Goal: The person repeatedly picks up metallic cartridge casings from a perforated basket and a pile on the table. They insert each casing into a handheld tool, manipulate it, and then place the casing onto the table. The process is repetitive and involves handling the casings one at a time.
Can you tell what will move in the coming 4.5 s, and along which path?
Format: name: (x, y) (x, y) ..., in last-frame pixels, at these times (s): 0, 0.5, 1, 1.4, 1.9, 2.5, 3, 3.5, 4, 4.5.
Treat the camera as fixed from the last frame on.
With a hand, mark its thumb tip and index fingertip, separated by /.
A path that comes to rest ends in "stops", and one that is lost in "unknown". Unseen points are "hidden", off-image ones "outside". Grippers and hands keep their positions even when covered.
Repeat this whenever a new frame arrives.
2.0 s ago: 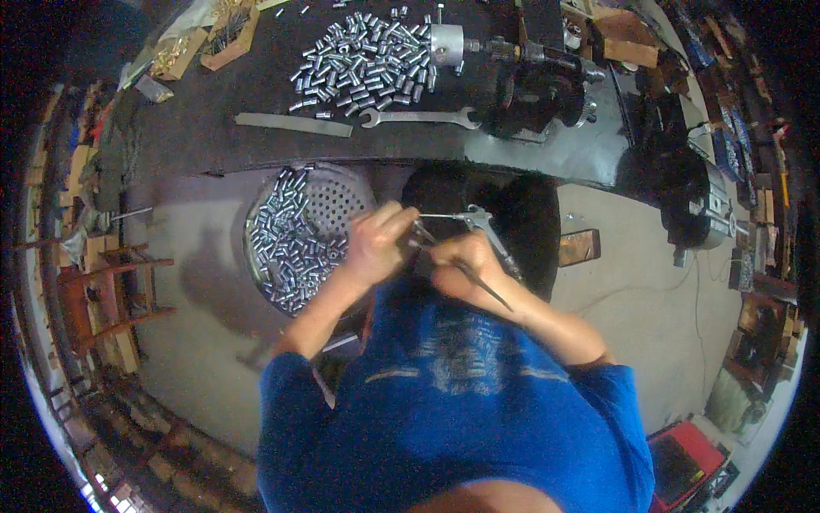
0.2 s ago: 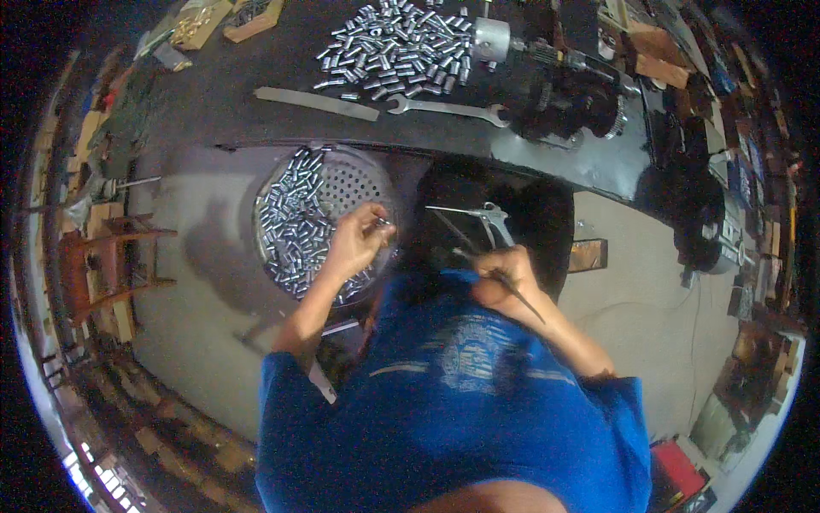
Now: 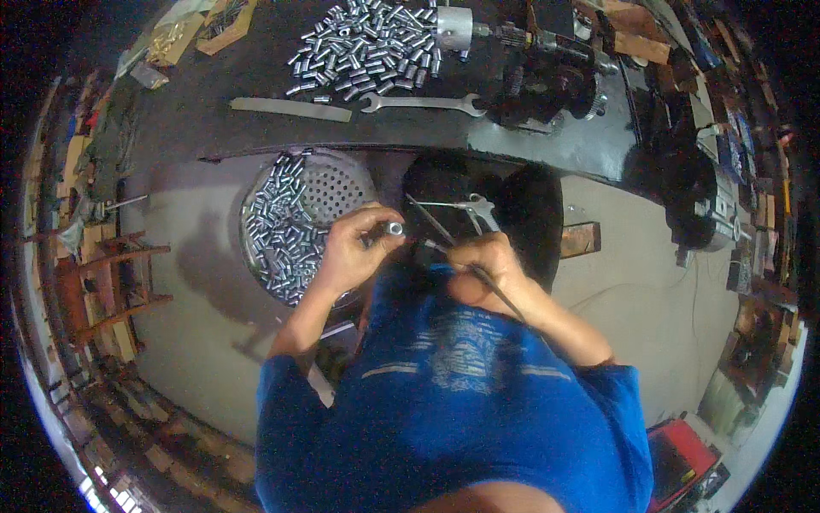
long thin metal file: (468, 259) (460, 260) (462, 248) (490, 284) (454, 259) (504, 262) (487, 259) (489, 264) (469, 262) (460, 261)
small silver casing: (395, 230) (427, 254) (428, 237) (394, 212) (412, 234) (358, 26) hidden hidden hidden hidden
small silver casing: hidden hidden hidden hidden hidden hidden hidden (341, 218) (413, 247) (429, 250)
left hand: (398, 238)/(397, 223) (418, 260)/(431, 239) (433, 242)/(437, 236) (395, 216)/(397, 201) (414, 238)/(423, 216) (372, 34)/(362, 18) (326, 232)/(329, 221) (342, 225)/(337, 216) (402, 234)/(420, 247) (427, 252)/(429, 242)
right hand: (456, 279)/(477, 275) (452, 284)/(468, 276) (455, 276)/(472, 271) (476, 316)/(512, 303) (431, 265)/(450, 264) (489, 275)/(515, 276) (485, 277)/(504, 276) (486, 282)/(504, 286) (460, 284)/(479, 280) (452, 288)/(469, 282)

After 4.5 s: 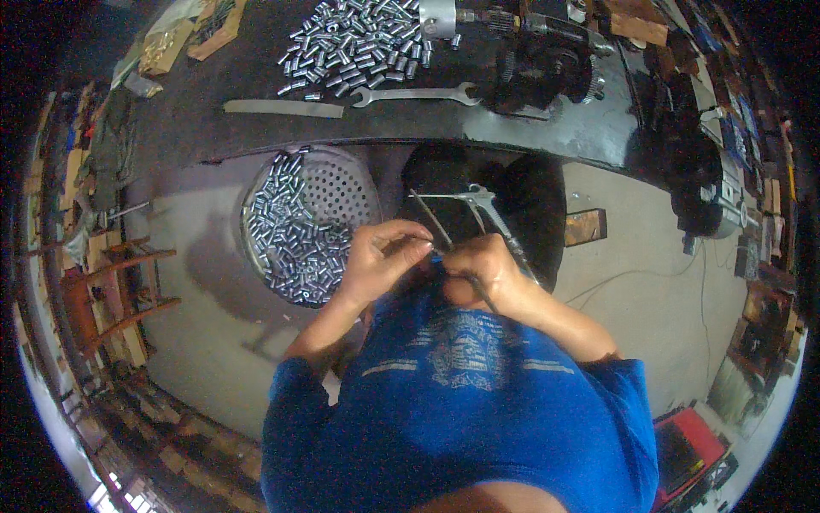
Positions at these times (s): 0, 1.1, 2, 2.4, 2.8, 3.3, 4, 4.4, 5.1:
long thin metal file: (459, 255) (481, 276) (499, 254) (487, 260) (482, 261) (477, 264) (468, 252) (456, 253) (457, 240)
small silver casing: (427, 245) (394, 212) (342, 21) hidden hidden hidden hidden hidden hidden
left hand: (425, 247)/(426, 236) (394, 214)/(394, 200) (349, 31)/(335, 14) (315, 205)/(317, 190) (327, 226)/(326, 221) (333, 224)/(327, 221) (382, 214)/(395, 215) (398, 221)/(413, 234) (416, 228)/(422, 214)
right hand: (451, 283)/(469, 276) (466, 301)/(495, 292) (484, 268)/(504, 270) (481, 279)/(498, 276) (474, 281)/(495, 279) (469, 282)/(486, 281) (460, 270)/(480, 269) (448, 275)/(465, 270) (447, 268)/(457, 261)

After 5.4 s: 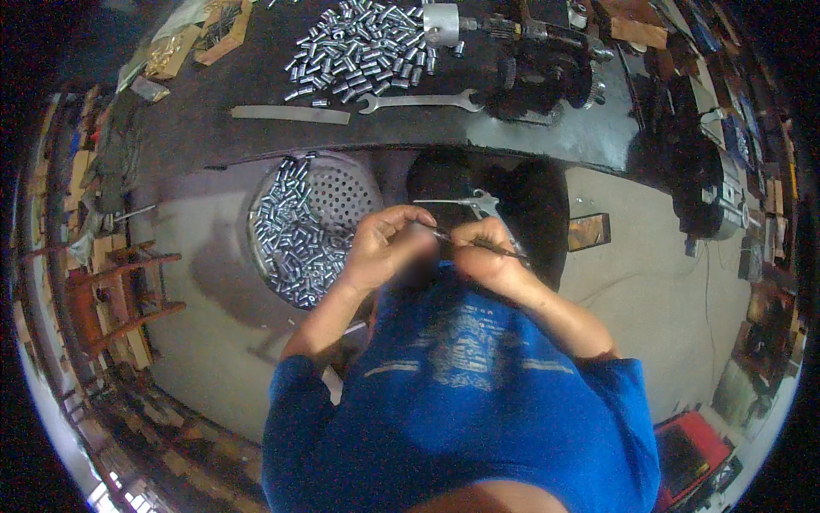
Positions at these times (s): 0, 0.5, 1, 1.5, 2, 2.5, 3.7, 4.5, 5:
long thin metal file: (473, 242) (481, 269) (460, 254) (492, 258) (478, 250) (515, 242) (501, 259) (498, 262) (473, 262)
small silver casing: (433, 231) (393, 204) (406, 214) (382, 179) (413, 196) (381, 76) hidden hidden hidden
left hand: (426, 233)/(429, 221) (394, 202)/(391, 192) (397, 221)/(402, 203) (386, 181)/(380, 172) (405, 197)/(407, 184) (382, 84)/(379, 68) (347, 234)/(347, 229) (360, 239)/(349, 231) (379, 228)/(392, 227)
right hand: (459, 259)/(474, 264) (469, 296)/(496, 289) (431, 263)/(455, 260) (482, 287)/(508, 278) (456, 268)/(483, 260) (499, 258)/(519, 261) (493, 273)/(512, 278) (494, 279)/(509, 284) (467, 283)/(485, 281)

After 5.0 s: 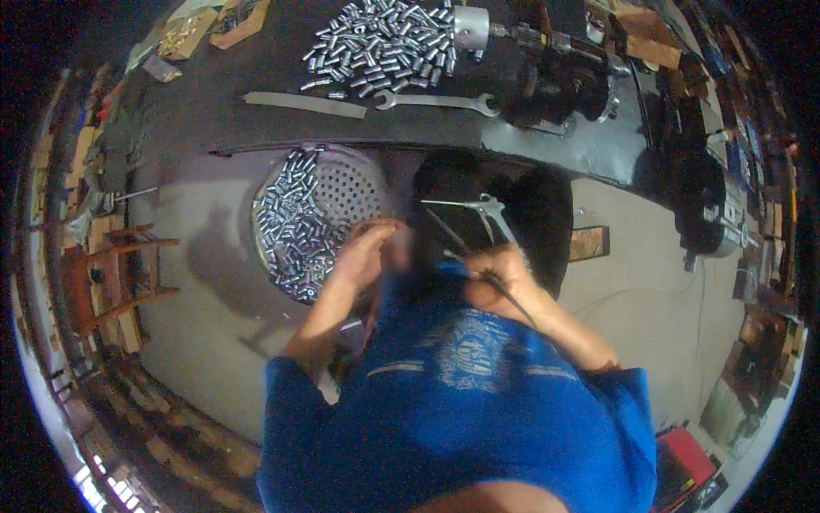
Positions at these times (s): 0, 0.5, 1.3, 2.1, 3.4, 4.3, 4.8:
long thin metal file: (480, 264) (471, 257) (475, 248) (521, 206) (514, 269) (514, 269) (483, 252)
silver air blow gun: (491, 206) (491, 206) (491, 206) (485, 210) (483, 276) (485, 274) (455, 260)
small silver casing: hidden hidden (443, 240) (443, 200) (404, 216) (401, 218) (420, 217)
left hand: (385, 225)/(398, 225) (411, 223)/(423, 232) (434, 234)/(442, 234) (445, 199)/(444, 191) (405, 202)/(408, 213) (399, 207)/(404, 219) (412, 203)/(423, 208)
right hand: (473, 284)/(491, 283) (465, 282)/(483, 276) (471, 273)/(485, 269) (510, 209)/(512, 218) (510, 282)/(517, 286) (506, 280)/(505, 277) (482, 280)/(485, 271)

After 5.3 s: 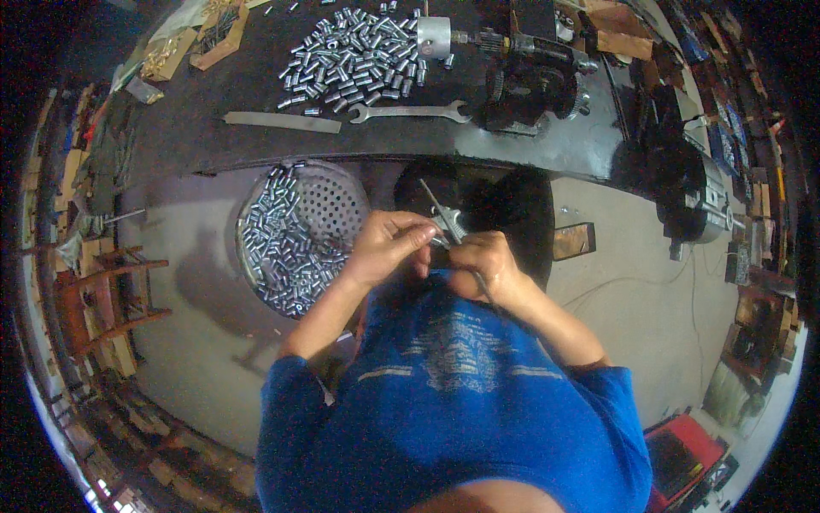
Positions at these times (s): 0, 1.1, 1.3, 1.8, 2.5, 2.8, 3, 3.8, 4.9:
long thin metal file: (461, 244) (488, 270) (468, 250) (516, 264) (494, 268) (497, 267) (498, 269) (461, 257) (459, 234)
small silver casing: (434, 239) (403, 211) (426, 227) (370, 74) hidden hidden hidden hidden hidden
small silver casing: hidden hidden hidden hidden hidden hidden hidden (406, 237) (427, 225)
left hand: (432, 231)/(440, 235) (407, 219)/(409, 205) (433, 232)/(435, 216) (371, 81)/(369, 67) (318, 245)/(317, 240) (336, 238)/(323, 239) (337, 238)/(324, 237) (394, 226)/(408, 236) (428, 228)/(431, 219)
right hand: (460, 275)/(471, 269) (475, 292)/(502, 288) (442, 255)/(458, 257) (501, 270)/(518, 274) (481, 282)/(500, 282) (483, 278)/(499, 285) (482, 276)/(499, 286) (449, 276)/(469, 273) (454, 263)/(467, 261)

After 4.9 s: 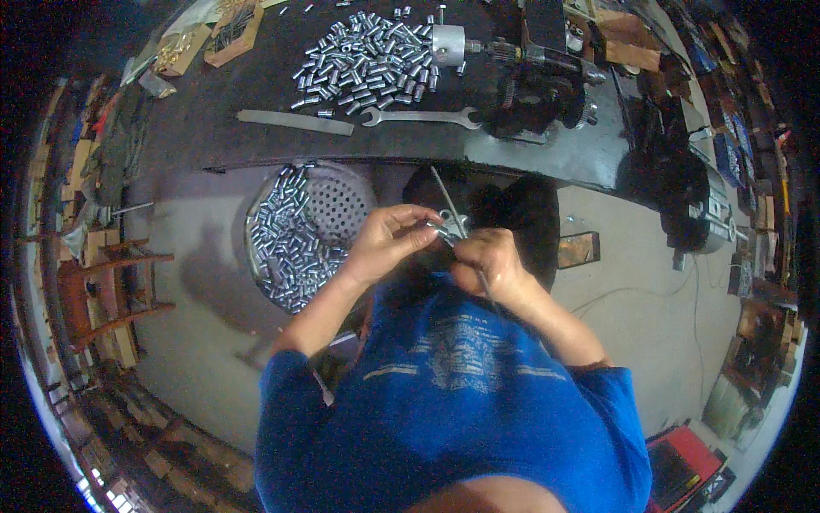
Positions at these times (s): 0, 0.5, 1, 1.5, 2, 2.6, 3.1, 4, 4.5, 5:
long thin metal file: (466, 239) (466, 236) (498, 258) (482, 266) (511, 256) (476, 246) (517, 264) (499, 268) stops
small silver casing: (436, 228) (441, 229) (399, 204) (408, 215) (387, 192) (431, 217) (377, 74) hidden hidden hidden
left hand: (437, 231)/(440, 223) (445, 229)/(448, 230) (406, 211)/(406, 198) (408, 225)/(409, 206) (394, 197)/(391, 184) (425, 223)/(434, 201) (377, 79)/(374, 66) (348, 250)/(341, 246) (351, 251)/(348, 245) (345, 235)/(342, 232)
right hand: (461, 267)/(473, 265) (455, 266)/(470, 264) (491, 288)/(510, 287) (464, 281)/(486, 280) (492, 281)/(524, 279) (451, 251)/(471, 253) (501, 271)/(519, 271) (483, 279)/(498, 283) stops

